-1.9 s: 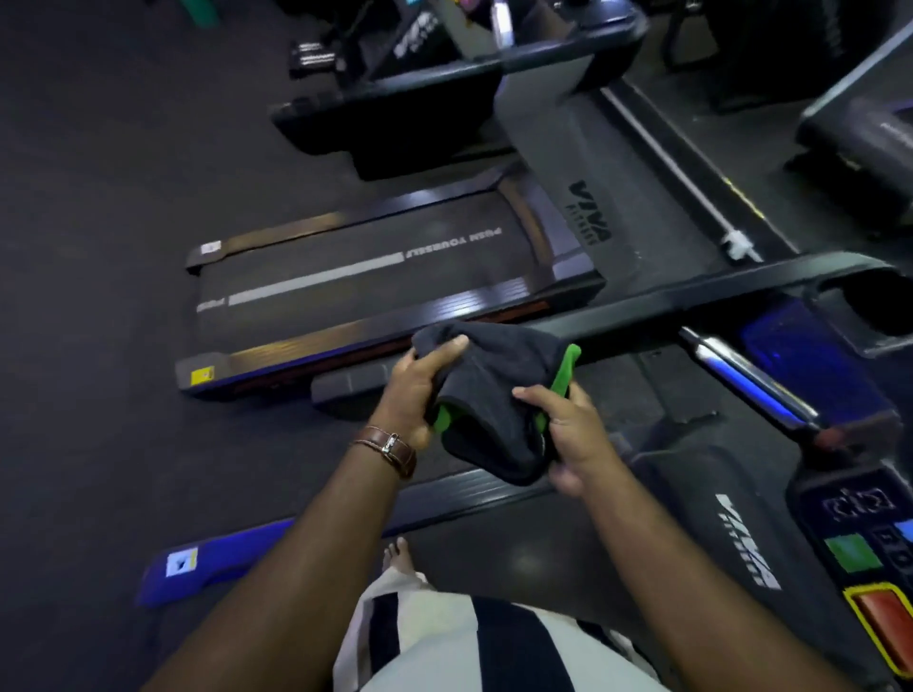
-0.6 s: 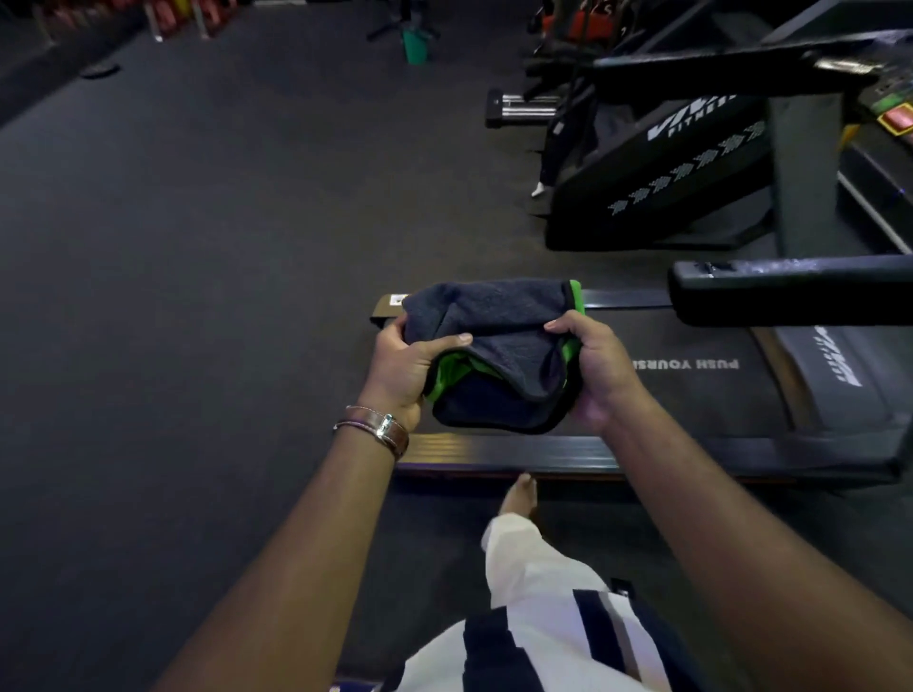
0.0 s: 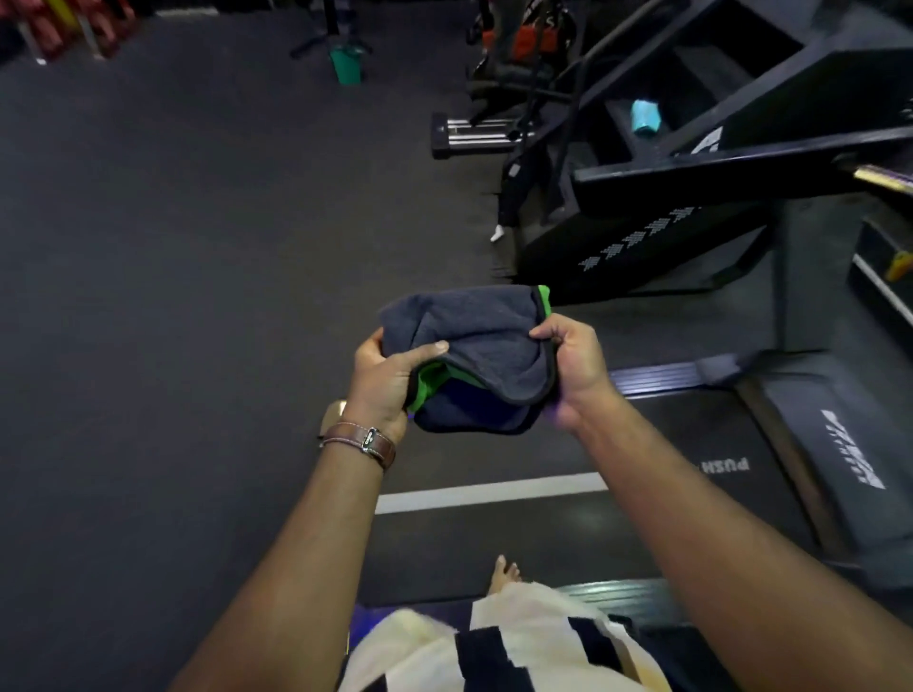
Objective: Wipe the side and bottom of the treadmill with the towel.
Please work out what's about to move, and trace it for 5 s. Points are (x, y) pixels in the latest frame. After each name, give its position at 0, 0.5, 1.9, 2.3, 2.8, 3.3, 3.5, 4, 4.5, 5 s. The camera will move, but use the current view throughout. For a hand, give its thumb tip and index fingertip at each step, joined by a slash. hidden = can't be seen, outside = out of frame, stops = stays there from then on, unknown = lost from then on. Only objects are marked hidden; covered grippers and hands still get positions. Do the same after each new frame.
dark grey towel with green lining: (476, 352) (590, 280) (880, 669) (876, 675) outside outside outside (890, 682) (881, 684) (910, 685)
left hand: (449, 350)/(426, 328) (564, 278)/(580, 240) (892, 609)/outside outside outside outside outside outside outside outside
right hand: (530, 338)/(498, 324) (662, 288)/(647, 287) (850, 585)/outside outside (878, 621)/outside outside (881, 669)/outside (824, 626)/outside (908, 636)/(896, 663) (853, 630)/outside

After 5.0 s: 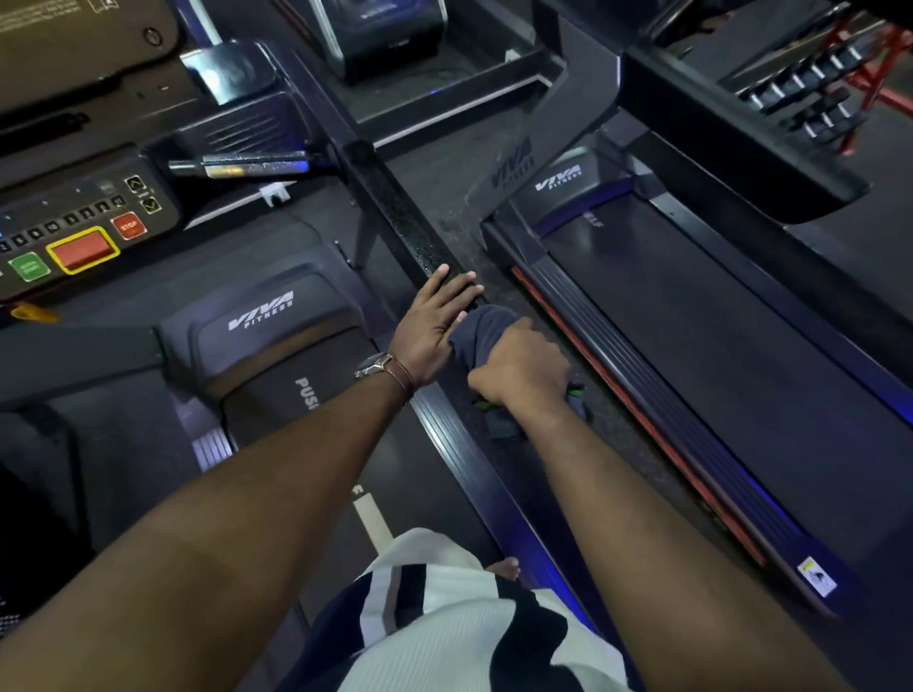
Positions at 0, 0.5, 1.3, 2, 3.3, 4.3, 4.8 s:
dark grey towel with green lining: (492, 350) (489, 353) (505, 365) (530, 408) (479, 318) (472, 285) (457, 304)
left hand: (461, 308)/(472, 287) (442, 320)/(476, 289) (458, 328)/(475, 292) (459, 334)/(478, 295) (434, 303)/(461, 271) (459, 240)/(439, 243) (450, 236)/(435, 248)
right hand: (473, 381)/(522, 336) (468, 380)/(506, 344) (485, 383)/(517, 338) (557, 385)/(550, 417) (449, 308)/(503, 316) (473, 280)/(463, 286) (447, 341)/(478, 272)

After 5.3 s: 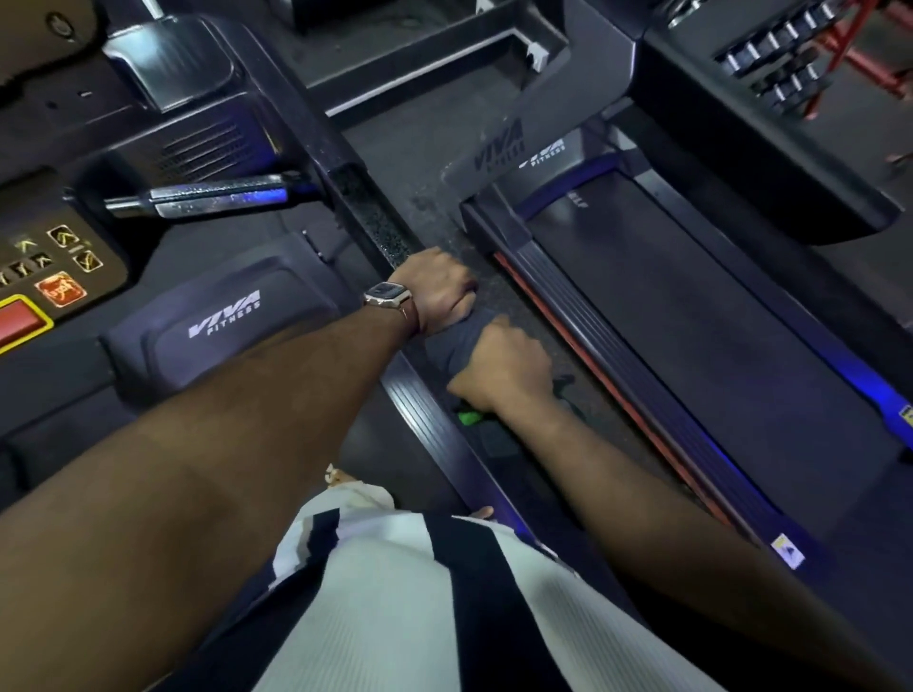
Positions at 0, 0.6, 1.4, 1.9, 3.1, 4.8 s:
dark grey towel with green lining: (464, 357) (480, 363) (496, 392) (463, 397) (423, 337) (457, 285)
left hand: (475, 296)/(451, 300) (481, 292)/(460, 280) (476, 293)/(459, 288) (476, 292)/(452, 289) (426, 231)/(416, 236) (404, 205)/(397, 215)
right hand: (450, 387)/(484, 350) (450, 363)/(488, 348) (476, 345)/(508, 413) (496, 433)/(500, 386) (358, 343)/(426, 347) (453, 275)/(449, 281)

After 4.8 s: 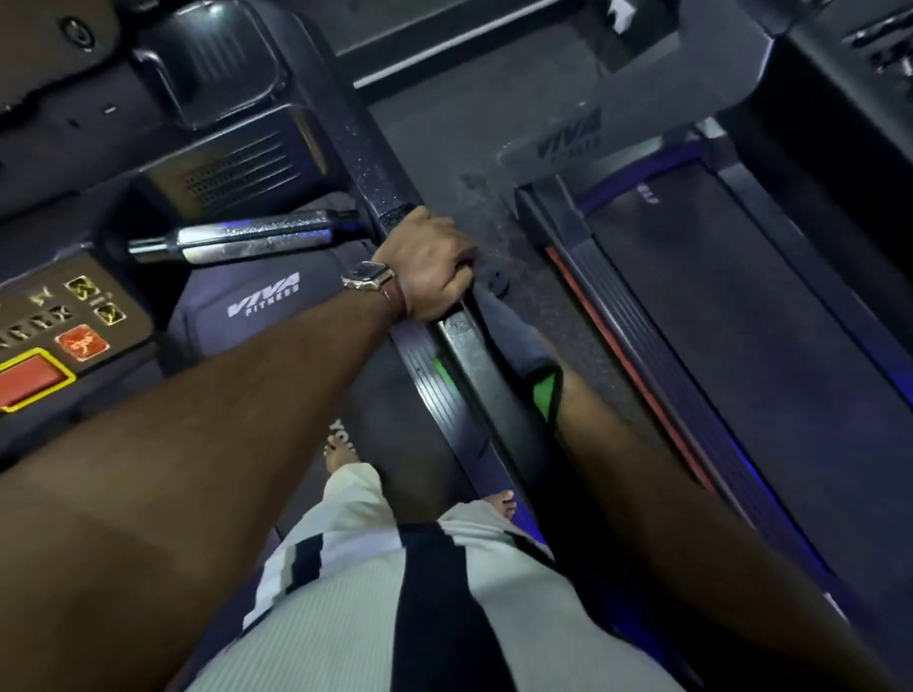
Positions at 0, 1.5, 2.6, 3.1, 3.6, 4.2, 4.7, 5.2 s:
dark grey towel with green lining: (516, 350) (451, 304) (442, 299) (457, 419) (441, 351) (383, 356) (425, 319) (423, 305)
left hand: (467, 266)/(457, 269) (448, 251)/(449, 256) (449, 244)/(441, 241) (451, 241)/(431, 244) (449, 238)/(428, 248) (447, 235)/(439, 246) (336, 249)/(335, 215) (331, 223)/(334, 212)
right hand: (514, 342)/(507, 340) (418, 344)/(473, 302) (418, 330)/(460, 284) (482, 425)/(476, 401) (455, 372)/(448, 349) (394, 333)/(410, 327) (401, 338)/(401, 288) (390, 347)/(390, 311)

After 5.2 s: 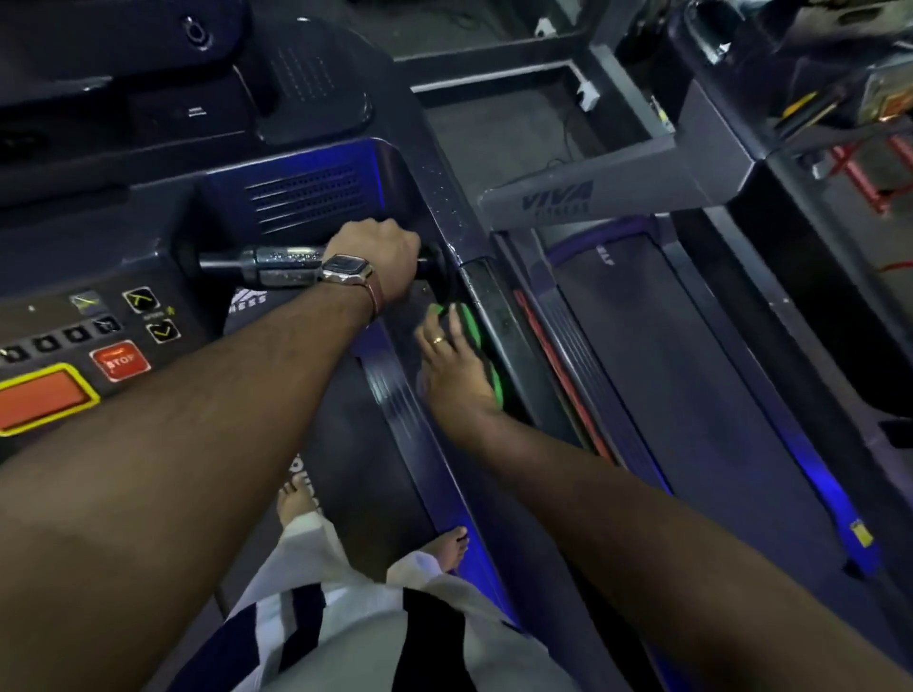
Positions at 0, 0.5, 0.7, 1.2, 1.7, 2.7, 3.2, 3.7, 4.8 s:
dark grey towel with green lining: (471, 350) (470, 367) (480, 357) (475, 333) (446, 296) (501, 304) (525, 308) (438, 251) (409, 191)
left hand: (397, 261)/(396, 248) (399, 275)/(395, 256) (399, 274)/(394, 254) (398, 265)/(395, 253) (402, 246)/(399, 245) (404, 267)/(399, 253) (404, 268)/(397, 257) (389, 254)/(376, 246) (402, 254)/(396, 258)
right hand: (435, 388)/(433, 351) (466, 425)/(449, 390) (432, 380)/(433, 346) (432, 358)/(426, 340) (470, 328)/(482, 269) unknown

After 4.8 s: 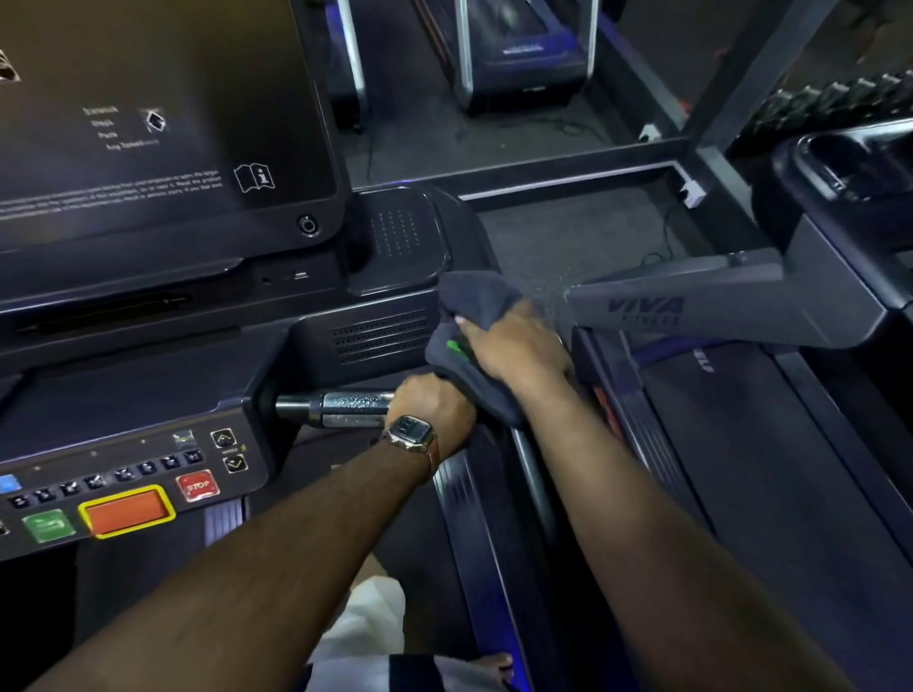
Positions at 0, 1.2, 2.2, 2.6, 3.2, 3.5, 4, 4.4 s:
dark grey towel with green lining: (474, 335) (456, 392) (400, 417) (376, 422) (396, 436) (380, 433) (332, 416) (313, 417)
left hand: (457, 399)/(452, 399) (360, 438)/(368, 392) (301, 416)/(303, 398) (300, 414)/(301, 400) (303, 408)/(302, 396) (303, 403)/(301, 396) (310, 415)/(304, 393) (276, 465)/(304, 375)
right hand: (462, 296)/(507, 306) (469, 415)/(481, 352) (434, 453)/(426, 413) (409, 441)/(405, 401) (400, 437)/(399, 408) (378, 434)/(380, 395) (354, 444)/(355, 401) (336, 428)/(336, 402)

